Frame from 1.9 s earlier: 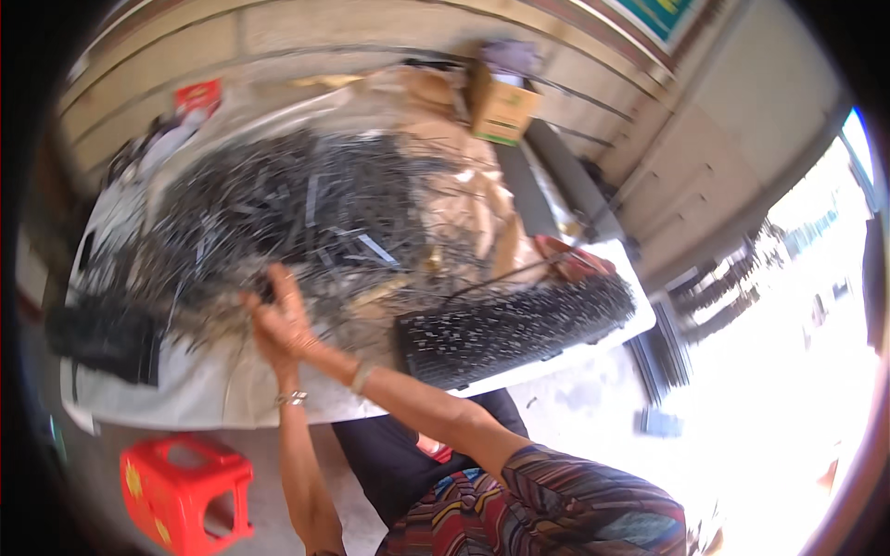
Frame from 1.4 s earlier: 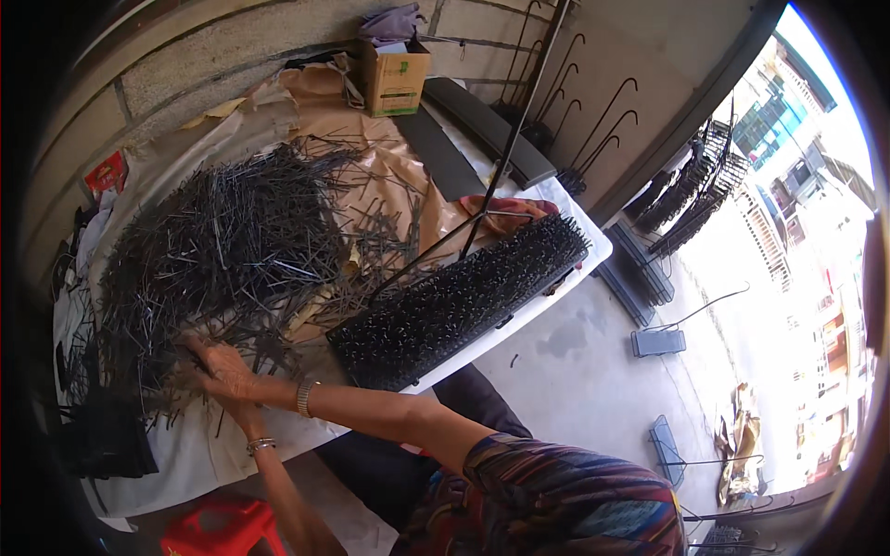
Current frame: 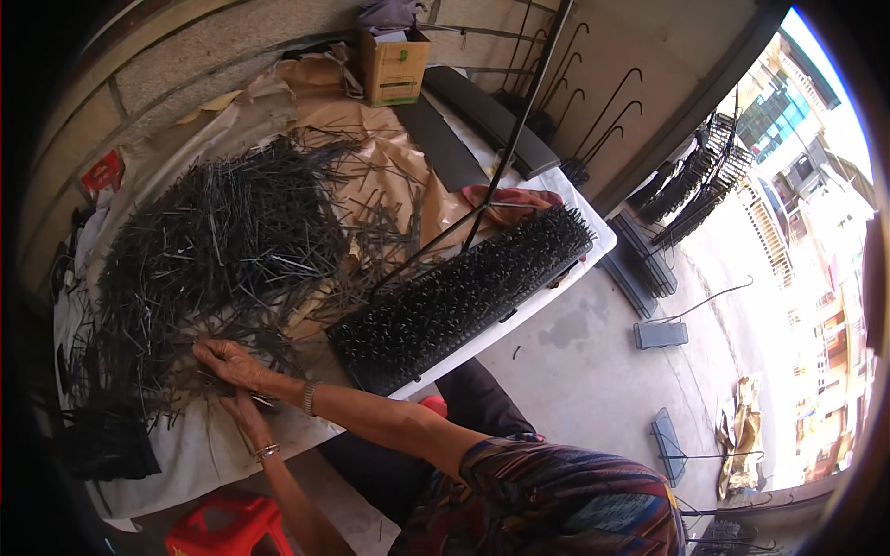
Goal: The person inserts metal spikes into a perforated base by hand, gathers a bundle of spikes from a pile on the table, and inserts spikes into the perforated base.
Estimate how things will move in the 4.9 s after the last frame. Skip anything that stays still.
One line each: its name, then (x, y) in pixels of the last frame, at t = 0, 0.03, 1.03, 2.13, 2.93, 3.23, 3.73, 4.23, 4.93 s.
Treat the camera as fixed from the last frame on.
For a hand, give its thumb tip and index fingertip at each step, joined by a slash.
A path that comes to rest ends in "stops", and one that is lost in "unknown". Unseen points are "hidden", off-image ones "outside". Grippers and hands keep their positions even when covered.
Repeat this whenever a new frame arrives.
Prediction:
bundle of metal spikes: (239, 388) (240, 387) (227, 375) (220, 370) (229, 368) (228, 369) (233, 382) (211, 397) (225, 411)
left hand: (233, 372)/(223, 364) (233, 372)/(224, 365) (247, 356)/(231, 348) (187, 361)/(196, 361) (186, 362)/(204, 344) (192, 355)/(203, 354) (191, 382)/(212, 364) (209, 378)/(208, 375) (206, 396)/(213, 395)
right hand: (194, 347)/(201, 359) (193, 350)/(201, 363) (208, 378)/(208, 374) (256, 352)/(259, 358) (231, 365)/(248, 363) (256, 381)/(267, 388) (240, 355)/(243, 351) (285, 375)/(276, 365) (272, 372)/(270, 368)

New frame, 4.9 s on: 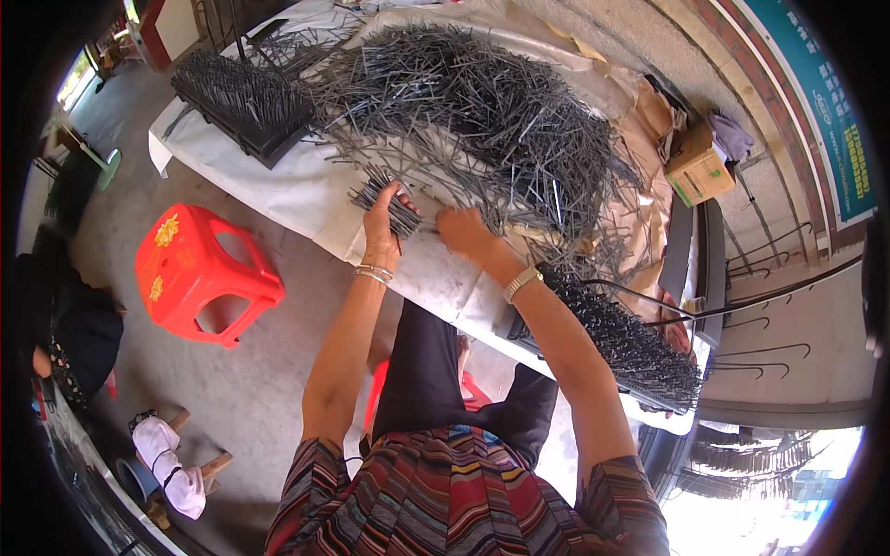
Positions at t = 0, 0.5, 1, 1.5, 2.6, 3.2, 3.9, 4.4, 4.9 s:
bundle of metal spikes: (391, 206) (444, 215) (444, 220) (422, 220) (493, 353) (504, 367) (498, 366) (506, 375) (497, 374)
left hand: (395, 181)/(398, 188) (439, 182)/(449, 190) (445, 191)/(447, 200) (444, 215)/(438, 210) (508, 343)/(512, 344) (525, 361)/(528, 362) (519, 356)/(521, 361) (531, 374)/(528, 380) (520, 368)/(519, 373)
right hand: (447, 232)/(448, 228) (454, 190)/(455, 191) (458, 277)/(443, 254) (605, 323)/(611, 316) (571, 307)/(574, 304) (555, 348)/(554, 346) (576, 315)/(578, 313) (558, 336)/(559, 324) (594, 316)/(593, 314)

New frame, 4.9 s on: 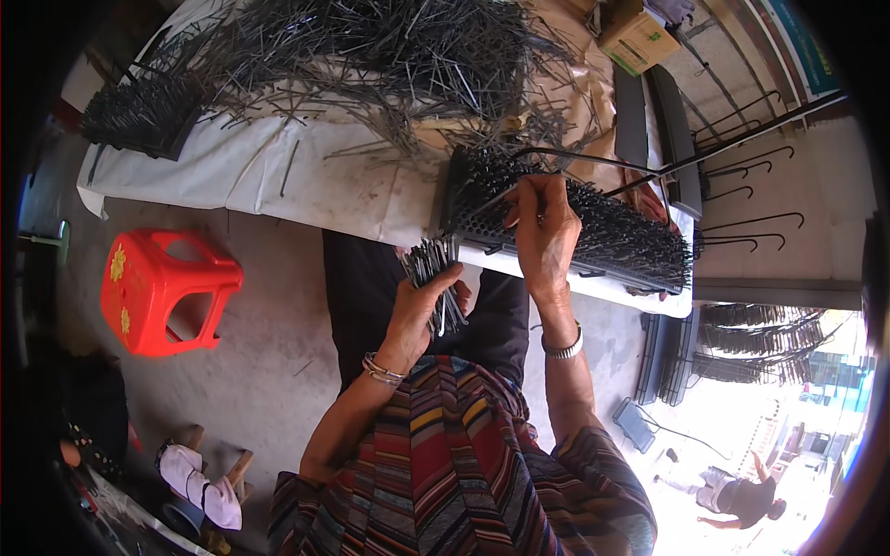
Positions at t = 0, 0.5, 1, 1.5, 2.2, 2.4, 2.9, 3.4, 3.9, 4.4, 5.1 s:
bundle of metal spikes: (435, 282) (435, 271) (435, 252) (437, 251) (441, 259) (441, 261) (442, 264) (432, 269) (433, 271) stops
left hand: (458, 268)/(460, 275) (456, 258)/(461, 259) (451, 234)/(456, 233) (461, 237)/(461, 237) (463, 244)/(468, 244) (465, 248)/(468, 246) (464, 251)/(465, 252) (452, 253)/(451, 252) (454, 256)/(456, 260) stops
right hand: (524, 187)/(522, 186) (497, 179)/(498, 178) (477, 188)/(482, 185) (467, 211)/(471, 206) (472, 222)/(472, 221) (478, 220)/(474, 212) (478, 223)/(478, 219) (513, 197)/(514, 196) (495, 179)/(498, 175) (492, 200)/(495, 182) (509, 169)/(514, 165)

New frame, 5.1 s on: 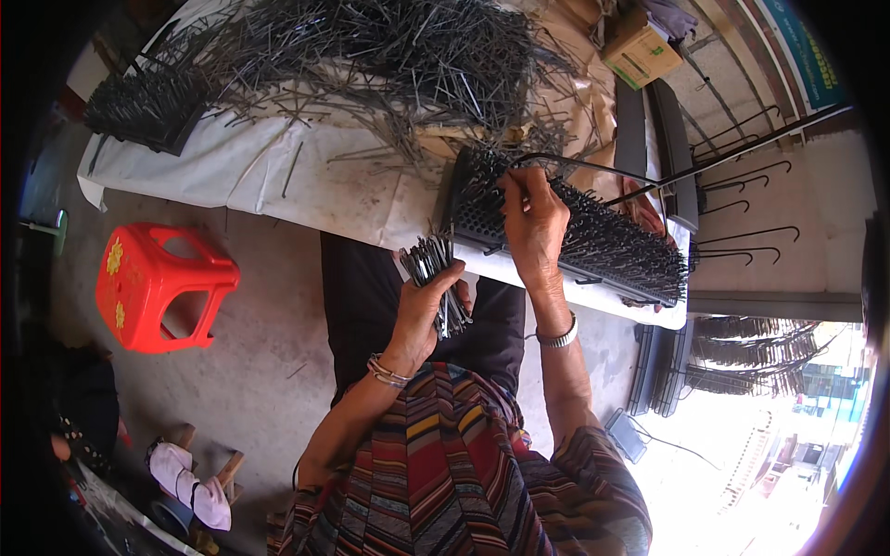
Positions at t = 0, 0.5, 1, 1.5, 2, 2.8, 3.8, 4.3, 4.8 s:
bundle of metal spikes: (437, 282) (436, 284) (442, 284) (435, 281) (424, 267) (450, 291) (455, 296) stops
left hand: (458, 269)/(459, 272) (459, 268)/(463, 276) (465, 272)/(468, 277) (458, 264)/(462, 268) (442, 245)/(445, 251) (477, 280)/(480, 284) (482, 287)/(484, 291) stops
right hand: (510, 179)/(515, 175) (499, 190)/(499, 180) (487, 182)/(488, 174) (486, 227)/(486, 227) (514, 181)/(517, 180) (474, 180)/(476, 173) stops

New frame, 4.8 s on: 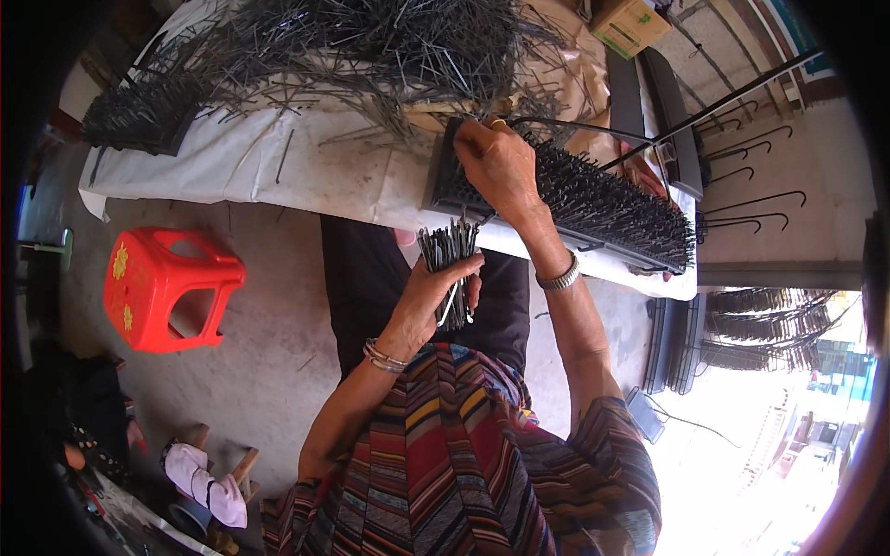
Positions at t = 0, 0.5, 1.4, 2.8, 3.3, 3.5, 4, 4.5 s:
bundle of metal spikes: (451, 271) (453, 273) (401, 268) (414, 271) (419, 275) (421, 276) (425, 279) (431, 278)
left hand: (477, 259)/(480, 264) (478, 262)/(481, 266) (424, 255)/(425, 266) (436, 265)/(438, 268) (442, 270)/(443, 275) (445, 270)/(445, 276) (450, 274)/(448, 277) (456, 274)/(454, 270)
right hand: (463, 143)/(465, 137) (456, 149)/(457, 142) (482, 154)/(481, 148) (507, 146)/(505, 146) (500, 143)/(501, 140) (507, 134)/(508, 130) (517, 150)/(516, 143) (515, 153)/(512, 139)

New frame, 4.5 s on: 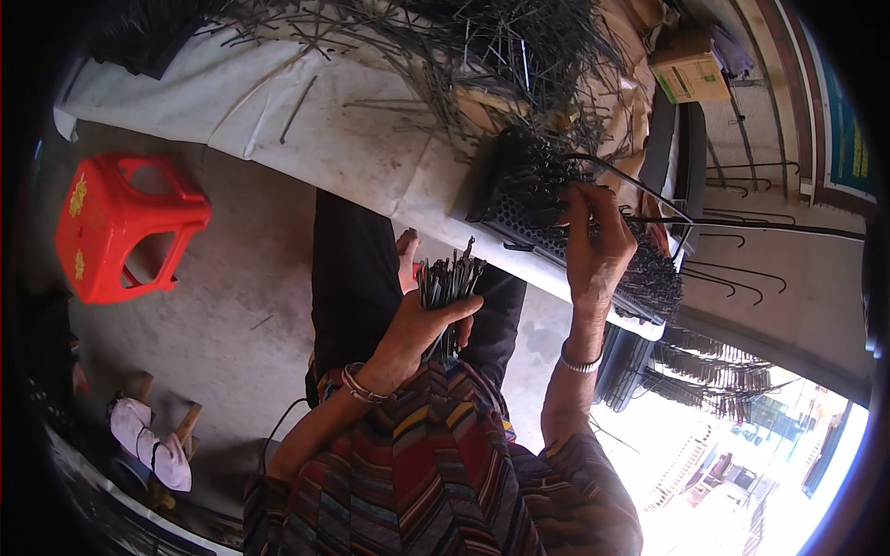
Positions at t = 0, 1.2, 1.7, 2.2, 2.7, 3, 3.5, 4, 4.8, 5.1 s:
bundle of metal spikes: (448, 300) (469, 309) (469, 302) (455, 300) (458, 304) (459, 304) (473, 306) (473, 305) (462, 300) (457, 297)
single metal spike: hidden hidden (505, 268) (552, 225) hidden hidden hidden hidden hidden hidden
left hand: (478, 305)/(472, 295) (500, 318)/(496, 317) (499, 310)/(501, 300) (488, 302)/(486, 305) (490, 304)/(483, 313) (490, 302)/(485, 310) (506, 303)/(499, 314) (508, 303)/(502, 307) (492, 288)/(495, 287) (489, 291)/(485, 296)
right hand: (578, 198)/(582, 185) (513, 262)/(507, 252) (521, 251)/(518, 250) (595, 218)/(592, 215) (589, 221)/(588, 218) (562, 209)/(567, 205) (552, 207)/(555, 202) (548, 220)/(556, 207) (570, 196)/(568, 193) (564, 192)/(564, 189)

